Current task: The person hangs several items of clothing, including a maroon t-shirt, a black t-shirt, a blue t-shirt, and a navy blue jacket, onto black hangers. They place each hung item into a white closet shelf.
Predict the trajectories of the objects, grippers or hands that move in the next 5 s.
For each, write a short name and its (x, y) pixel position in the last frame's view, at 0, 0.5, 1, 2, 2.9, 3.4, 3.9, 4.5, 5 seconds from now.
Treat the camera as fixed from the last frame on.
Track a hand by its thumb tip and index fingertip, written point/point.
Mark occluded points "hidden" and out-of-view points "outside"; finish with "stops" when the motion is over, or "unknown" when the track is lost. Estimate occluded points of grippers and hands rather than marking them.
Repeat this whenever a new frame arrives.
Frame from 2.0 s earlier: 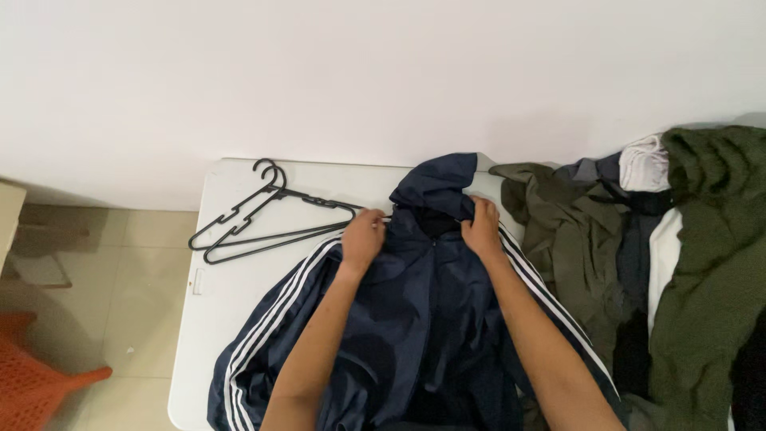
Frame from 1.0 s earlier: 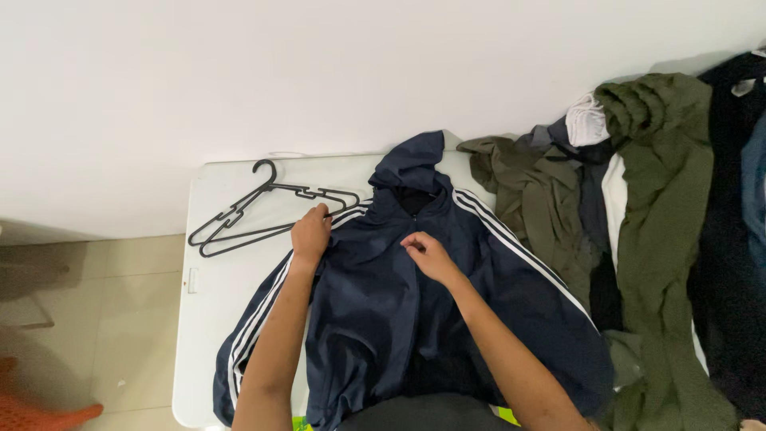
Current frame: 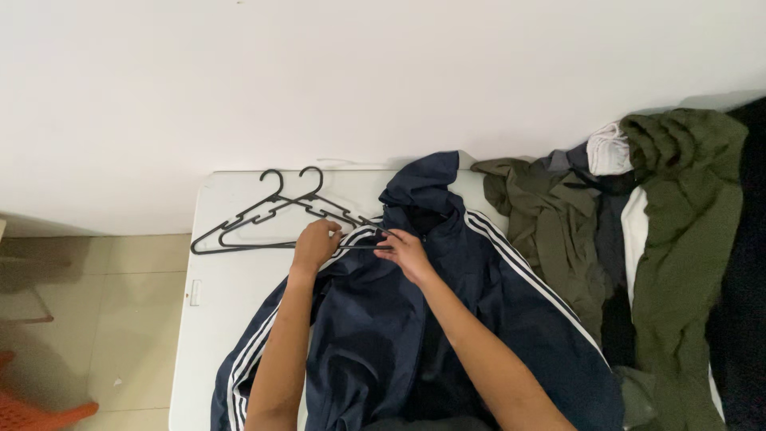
navy blue jacket with white stripes: (413, 323) (413, 323) (410, 325) (401, 313) (396, 320) (402, 315) (412, 323) stops
black plastic hanger: (309, 220) (421, 253) (500, 243) (425, 186) (399, 211) (399, 207) (432, 220) (449, 209) (446, 205)
left hand: (341, 234)/(339, 228) (381, 240)/(370, 238) (395, 216)/(398, 200) (415, 193)/(412, 188) (399, 195)/(385, 205) (401, 188)/(381, 204) (442, 234)/(430, 235) (432, 215)/(416, 190) (397, 250)/(414, 235)
right hand: (390, 236)/(383, 234) (484, 286)/(481, 281) (527, 234)/(535, 238) (440, 196)/(448, 208) (421, 234)/(413, 212) (468, 232)/(471, 224) (479, 220)/(472, 209) (475, 237)/(483, 232) (472, 236)/(480, 220)

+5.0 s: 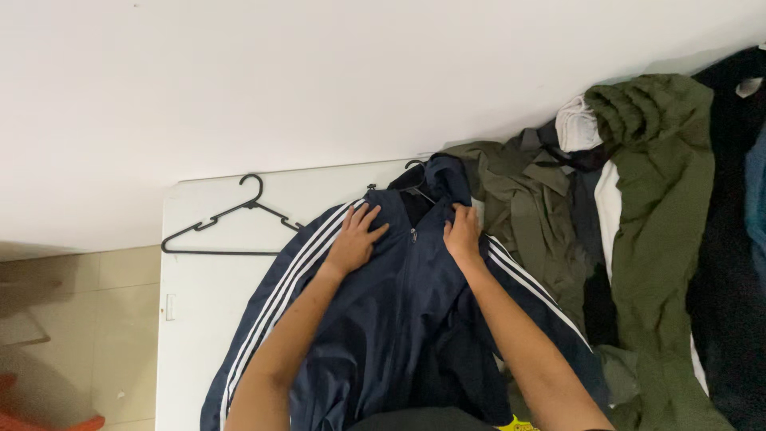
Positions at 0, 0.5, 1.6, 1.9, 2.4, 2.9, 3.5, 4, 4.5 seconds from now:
navy blue jacket with white stripes: (395, 311) (402, 312) (402, 309) (403, 306) (405, 324) outside outside outside outside
black plastic hanger: (416, 193) (416, 193) (416, 193) (412, 193) (420, 217) (536, 384) outside outside outside
left hand: (370, 243)/(386, 226) (414, 264)/(407, 260) (415, 269)/(405, 267) (389, 208)/(386, 193) (427, 220)/(419, 215) (561, 369)/(516, 341) outside outside outside
right hand: (448, 221)/(455, 204) (411, 244)/(407, 228) (425, 198)/(421, 189) (429, 199)/(432, 194) (428, 233)/(429, 217) (584, 350)/(583, 331) outside outside outside

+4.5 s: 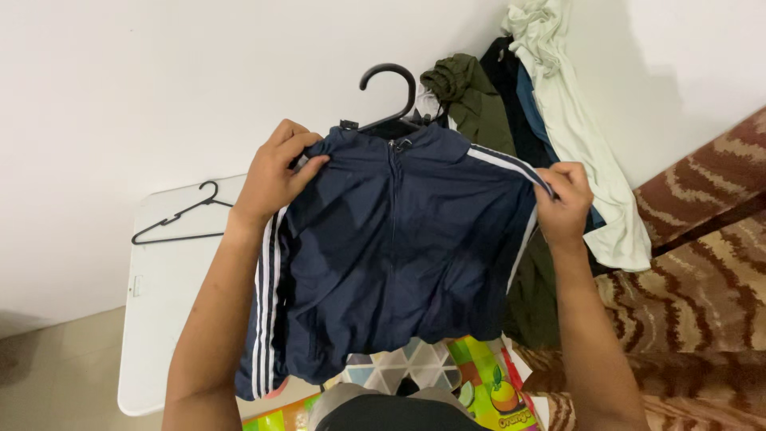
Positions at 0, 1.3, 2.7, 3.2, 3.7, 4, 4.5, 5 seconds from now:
navy blue jacket with white stripes: (395, 245) (416, 264) (458, 267) (525, 294) outside outside hidden hidden
black plastic hanger: (399, 122) (511, 149) (489, 190) (610, 206) outside hidden hidden hidden
left hand: (326, 160)/(321, 142) (383, 187)/(371, 164) (466, 195)/(466, 177) (591, 207)/(584, 196) outside unknown
right hand: (527, 179)/(532, 169) (525, 186)/(530, 181) (531, 251)/(545, 231) outside outside outside unknown

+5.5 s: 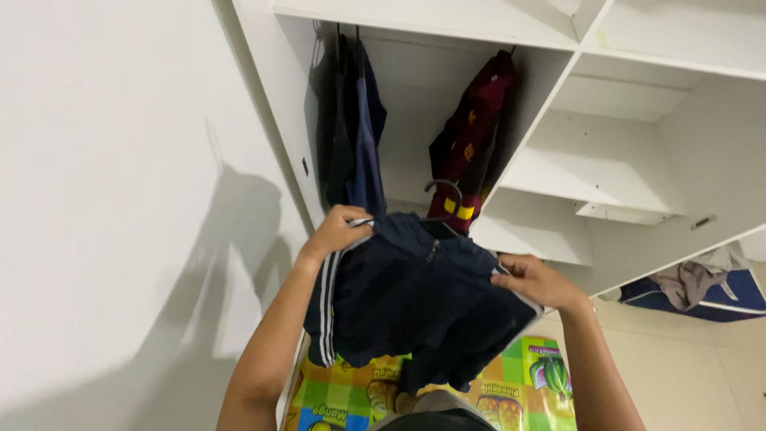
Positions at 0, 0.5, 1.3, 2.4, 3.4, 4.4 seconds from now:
navy blue jacket with white stripes: (413, 299) (483, 208) (474, 127) (460, 157) (427, 180) hidden
black plastic hanger: (445, 220) (485, 149) hidden hidden hidden hidden
left hand: (374, 229)/(376, 225) (448, 164)/(446, 144) (505, 103)/(496, 92) (470, 116)/(456, 105) (347, 304)/(347, 305) outside
right hand: (491, 279)/(490, 279) (511, 197)/(511, 202) (498, 119)/(498, 113) (463, 140)/(469, 124) (348, 301)/(348, 303) outside

